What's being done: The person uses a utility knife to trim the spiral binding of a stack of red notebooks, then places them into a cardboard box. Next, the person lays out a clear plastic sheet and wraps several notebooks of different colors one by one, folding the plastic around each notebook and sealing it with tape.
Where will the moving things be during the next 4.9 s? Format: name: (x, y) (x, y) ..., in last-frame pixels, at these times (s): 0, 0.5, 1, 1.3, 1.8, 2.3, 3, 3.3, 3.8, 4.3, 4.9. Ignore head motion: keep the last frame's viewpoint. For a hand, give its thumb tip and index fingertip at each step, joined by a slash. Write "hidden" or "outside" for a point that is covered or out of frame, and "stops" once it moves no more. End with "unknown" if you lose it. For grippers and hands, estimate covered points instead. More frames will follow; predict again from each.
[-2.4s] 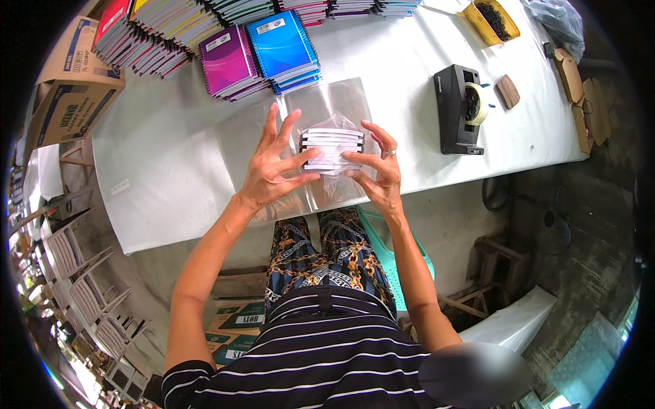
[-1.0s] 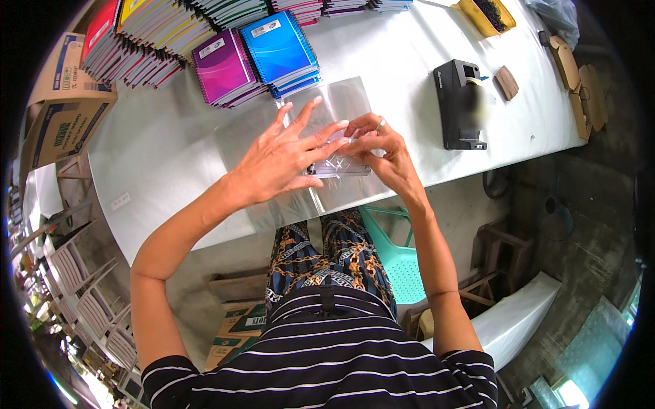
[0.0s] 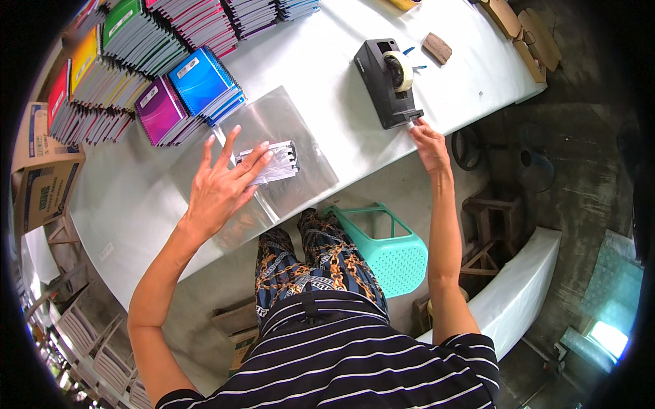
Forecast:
plastic-wrapped notebook bundle with purple cover: (269, 163) (273, 161) (276, 162) (281, 163) (280, 194) (98, 225) (73, 212) stops
strip of clear tape: (412, 123) (277, 173) (283, 175) hidden hidden hidden hidden hidden hidden hidden hidden
purple spiral notebook: hidden hidden hidden hidden hidden hidden hidden outside outside (156, 139) hidden
blue spiral notebook: (201, 80) (201, 80) (201, 80) (201, 80) (201, 80) (201, 80) (201, 80) (201, 80) (201, 80) (196, 85) (149, 158)
left hand: (249, 188)/(269, 154) (259, 185)/(275, 153) (264, 185)/(275, 148) (284, 162)/(290, 133) (236, 195)/(227, 170) (88, 234)/(95, 222) (72, 219)/(65, 220) (115, 172)/(99, 155) (198, 41)/(229, 33) (154, 133)/(161, 121) (138, 164)/(155, 147)
right hand: (419, 126)/(418, 126) (281, 173)/(282, 185) (286, 187)/(284, 192) (287, 185)/(284, 193) (287, 183)/(295, 165) (93, 222)/(103, 193) (111, 217)/(107, 211) (247, 35)/(240, 21) outside (208, 86)/(229, 57) (173, 132)/(171, 122)

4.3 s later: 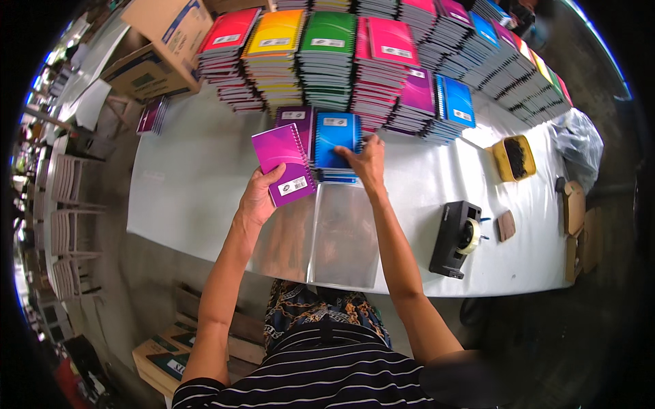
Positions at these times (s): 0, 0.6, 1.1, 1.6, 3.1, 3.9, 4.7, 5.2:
blue spiral notebook: (335, 140) (265, 169) (233, 170) (268, 133) hidden hidden hidden hidden
purple spiral notebook: (295, 119) (295, 119) (283, 140) (301, 148) hidden hidden hidden hidden
pink spiral notebook: (393, 41) (393, 41) (393, 41) (391, 39) (304, 129) (271, 165) (271, 189) (273, 220)
green spiral notebook: (330, 33) (330, 33) (330, 33) (330, 33) (329, 32) (267, 124) (276, 154) (306, 197)
yellow spiral notebook: (276, 33) (276, 33) (276, 33) (276, 33) (276, 33) (273, 35) (253, 86) (281, 172)
left hand: (288, 161)/(296, 153) (254, 165)/(271, 159) (221, 156)/(249, 158) (285, 139)/(305, 140) (275, 105)/(304, 111) (244, 111)/(271, 114) (237, 121)/(278, 127) (256, 156)/(296, 156)
right hand: (342, 148)/(370, 138) (297, 167)/(301, 157) (304, 144)/(295, 133) (384, 69)/(373, 49) (353, 52)/(342, 40) (299, 58)/(284, 42) (287, 66)/(271, 58) (405, 215)/(420, 187)

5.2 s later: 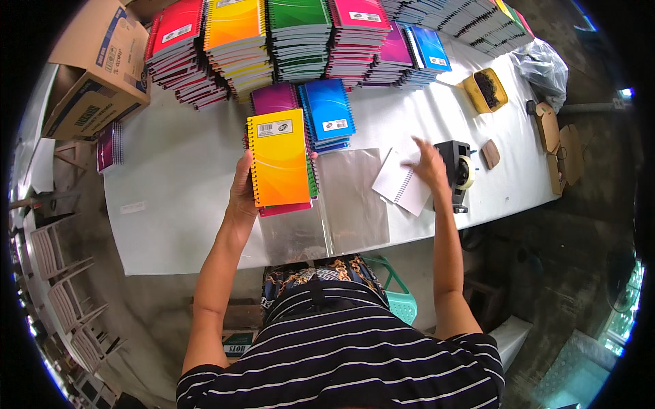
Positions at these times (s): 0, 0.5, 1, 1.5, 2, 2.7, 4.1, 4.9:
pink spiral notebook: (286, 210) (307, 205) (315, 207) (287, 194) (250, 175) hidden hidden hidden
green spiral notebook: (312, 176) (329, 174) (337, 177) (309, 154) hidden hidden hidden hidden
yellow spiral notebook: (279, 157) (303, 156) (310, 161) (270, 146) (227, 132) (228, 191) (224, 185) hidden
pink spiral notebook: (403, 182) (397, 183) (388, 178) (391, 14) (365, 12) stops
red spiral notebook: (177, 26) (177, 26) (177, 26) (177, 26) (175, 22) (225, 145) (237, 169) (211, 148)
blue spiral notebook: (329, 108) (329, 108) (329, 108) (329, 108) (329, 108) (329, 108) (260, 154) (237, 181)
purple spiral notebook: (274, 99) (274, 99) (274, 99) (274, 99) (274, 99) (274, 99) (274, 99) (288, 116)
left hand: (250, 149)/(288, 136) (275, 150)/(302, 136) (284, 155)/(309, 142) (242, 149)/(265, 131) (199, 133)/(228, 116) (200, 156)/(221, 142) (225, 172)/(242, 154) (208, 183)/(232, 164)
right hand: (401, 166)/(409, 136) (406, 189)/(413, 149) (397, 177)/(417, 160) outside (180, 38)/(172, 31) (270, 150)/(255, 126) (274, 149)/(279, 144) (294, 102)/(307, 102)

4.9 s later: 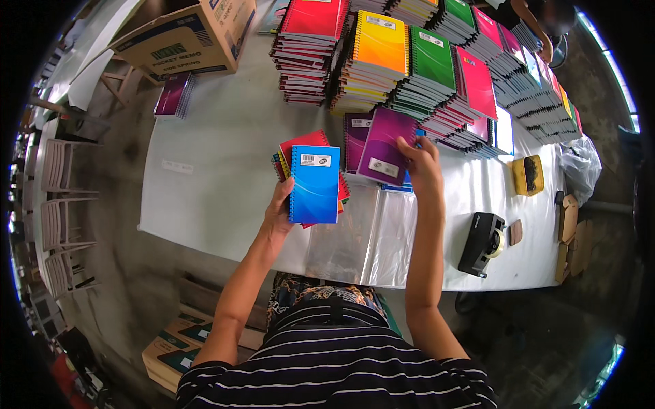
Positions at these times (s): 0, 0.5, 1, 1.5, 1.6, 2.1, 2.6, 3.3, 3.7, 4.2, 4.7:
red spiral notebook: (302, 143) (396, 173) (415, 186) (414, 200) (421, 209) hidden hidden hidden hidden hidden hidden
blue spiral notebook: (314, 184) (383, 195) (404, 212) (409, 212) (417, 223) hidden hidden hidden hidden hidden hidden
purple spiral notebook: (387, 146) (401, 229) (426, 235) (432, 264) (418, 279) hidden hidden hidden hidden hidden hidden
blue spiral notebook: (504, 131) (511, 131) (521, 143) (414, 246) (421, 253) hidden hidden hidden hidden hidden hidden
left hand: (292, 176)/(313, 166) (370, 203)/(392, 204) (400, 217)/(409, 213) (399, 238)/(404, 217) (410, 256)/(405, 213) (380, 259)/(371, 202) (364, 247)/(372, 209) (361, 247)/(367, 212) (362, 246)/(370, 216) (364, 251)/(367, 218) (371, 227)/(377, 204)
right hand: (396, 136)/(403, 139) (504, 141)/(519, 155) (539, 147)/(539, 141) (434, 255)/(434, 223) (422, 258)/(421, 229) (372, 260)/(397, 219) (372, 250)/(403, 220) (376, 256)/(396, 222) stops

